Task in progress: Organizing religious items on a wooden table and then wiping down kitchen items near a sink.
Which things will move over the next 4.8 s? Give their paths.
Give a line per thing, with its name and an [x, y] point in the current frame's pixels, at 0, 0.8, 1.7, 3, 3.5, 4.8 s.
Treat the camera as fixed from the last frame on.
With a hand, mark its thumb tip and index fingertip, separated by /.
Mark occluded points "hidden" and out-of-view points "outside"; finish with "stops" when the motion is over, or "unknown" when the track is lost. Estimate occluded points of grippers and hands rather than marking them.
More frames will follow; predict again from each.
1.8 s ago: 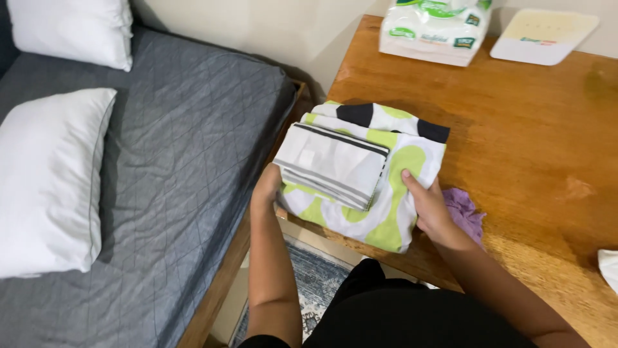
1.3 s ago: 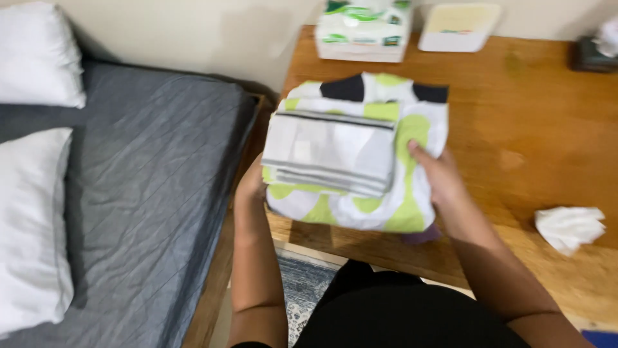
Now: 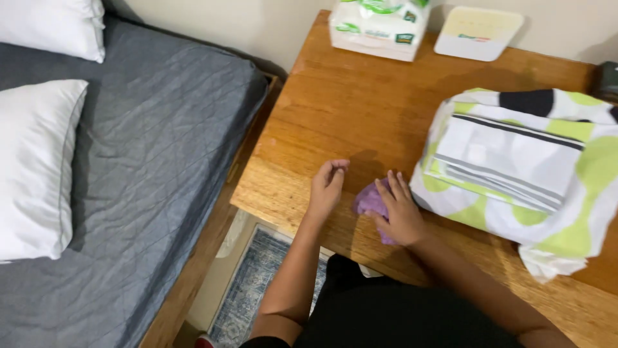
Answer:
stack of folded green, white and black patterned linens: [521, 169] [521, 169] [521, 169] [513, 147] [515, 145] [366, 175]
purple cloth: [377, 206] [297, 140] [269, 95] [594, 258] stops
left hand: [341, 171]/[348, 164] [280, 178]/[284, 171] [261, 170]/[262, 160] [436, 128]/[440, 132] [461, 137]/[447, 127] [330, 139]/[315, 119]
right hand: [368, 213]/[377, 181] [316, 130]/[313, 135] [286, 97]/[287, 94] outside outside/[597, 140] [446, 177]/[454, 164]

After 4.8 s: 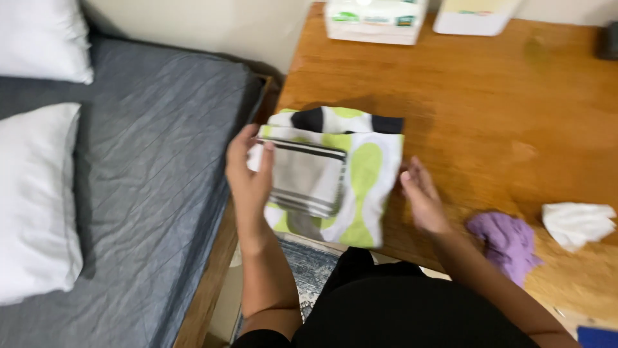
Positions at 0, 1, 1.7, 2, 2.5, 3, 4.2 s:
stack of folded green, white and black patterned linens: [328, 176] [315, 172] [315, 172] [315, 172] [315, 172] [315, 172] hidden
purple cloth: [505, 244] [564, 139] [565, 85] outside outside outside outside
crumpled white tissue: [577, 224] [577, 224] [577, 224] [577, 224] [549, 215] outside outside
left hand: [271, 145]/[254, 126] [481, 132]/[482, 112] [515, 84]/[520, 63] [594, 190]/[591, 166] [606, 254]/outside outside outside
right hand: [405, 174]/[416, 159] [476, 133]/[467, 117] [511, 85]/[504, 72] [615, 151]/outside outside outside outside

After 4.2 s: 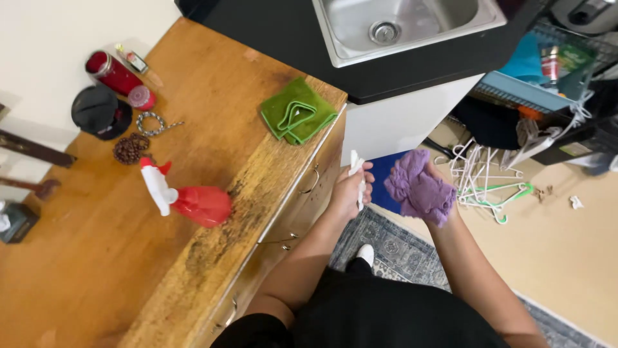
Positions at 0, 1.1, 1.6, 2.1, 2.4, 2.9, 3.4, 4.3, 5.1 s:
purple cloth: [421, 188] [372, 47] [390, 18] stops
crumpled white tissue: [356, 178] [350, 30] [363, 7] outside outside outside outside hidden hidden
left hand: [360, 168]/[368, 164] [342, 36]/[347, 33] [353, 27]/[339, 13] [358, 19]/[345, 15] [366, 23]/[362, 21] [475, 31]/[475, 25] [617, 71]/[617, 70] [524, 37]/[522, 41] [298, 97]/[298, 96]
right hand: [434, 158]/[415, 166] [367, 39]/[364, 22] [358, 38]/[345, 17] [360, 13]/[354, 5] [373, 8]/outside [484, 26]/[490, 16] outside [568, 42]/[570, 32] [322, 91]/[315, 62]

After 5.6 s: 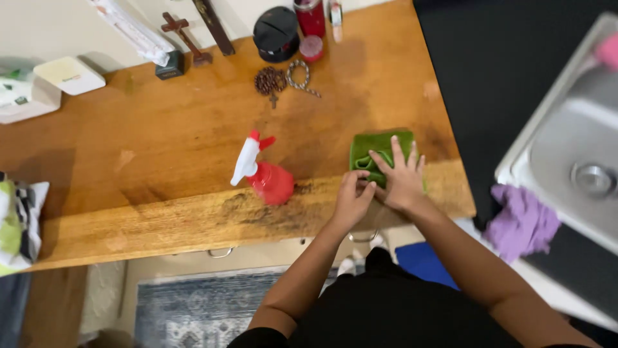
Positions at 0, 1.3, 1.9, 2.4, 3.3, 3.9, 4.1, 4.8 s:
folded green towel: [382, 158] [398, 137] [403, 193] [414, 161] [487, 215] outside outside outside
left hand: [374, 186]/[369, 176] [375, 158]/[365, 149] [375, 201]/[371, 193] [393, 176]/[389, 168] [483, 189]/[489, 185] outside outside outside
right hand: [371, 189]/[370, 153] [384, 160]/[390, 133] [384, 220]/[389, 189] [401, 181]/[398, 148] [482, 221]/[494, 202] outside outside outside

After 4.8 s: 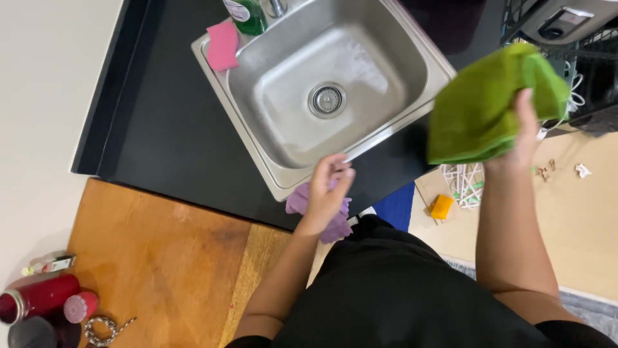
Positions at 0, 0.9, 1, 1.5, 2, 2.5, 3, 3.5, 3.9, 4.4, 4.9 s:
folded green towel: [494, 104] [419, 143] [427, 151] [425, 48] [408, 207] [265, 229] [129, 185] [168, 130] [218, 160] [235, 192] [238, 126]
left hand: [351, 175]/[345, 158] [369, 134]/[398, 130] [394, 137]/[413, 136] [401, 149]/[405, 143] [342, 159]/[344, 153] [224, 261]/[218, 255] [155, 282]/[152, 275] [147, 274]/[147, 264] [163, 263]/[163, 254] [201, 262]/[203, 255] [237, 282]/[239, 274]
right hand: [527, 92]/[512, 75] [402, 205]/[403, 144] [435, 187]/[414, 146] [430, 71]/[405, 48] [423, 230]/[402, 227] [286, 237]/[253, 246] [126, 203]/[122, 198] [177, 147]/[157, 136] [233, 166]/[207, 164] [249, 195]/[228, 196] [244, 133]/[239, 121]

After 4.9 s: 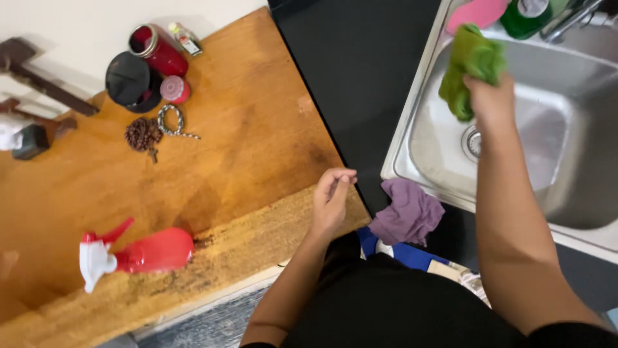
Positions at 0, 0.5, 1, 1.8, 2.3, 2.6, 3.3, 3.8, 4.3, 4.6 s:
folded green towel: [473, 72] [419, 174] [383, 211] [285, 214] [252, 213] [224, 218] [237, 218] [276, 204] [399, 171] [453, 179]
red spray bottle with white nozzle: [147, 253] [147, 253] [147, 253] [147, 253] [148, 237] [153, 232] [162, 243] [211, 230] [322, 171] [377, 146]
left hand: [347, 178]/[354, 175] [392, 209]/[370, 189] [366, 217]/[354, 206] [206, 247]/[169, 259] [184, 232]/[129, 250] [187, 233]/[129, 235] [191, 245]/[142, 242] [235, 236]/[196, 222] [353, 194]/[317, 157] [401, 169]/[366, 133]
right hand: [472, 81]/[477, 68] [427, 186]/[432, 158] [400, 229]/[400, 181] [287, 209]/[300, 176] [253, 204]/[261, 177] [223, 209]/[230, 182] [238, 205]/[239, 184] [285, 193]/[285, 168] [425, 169]/[435, 154] [484, 182]/[499, 172]

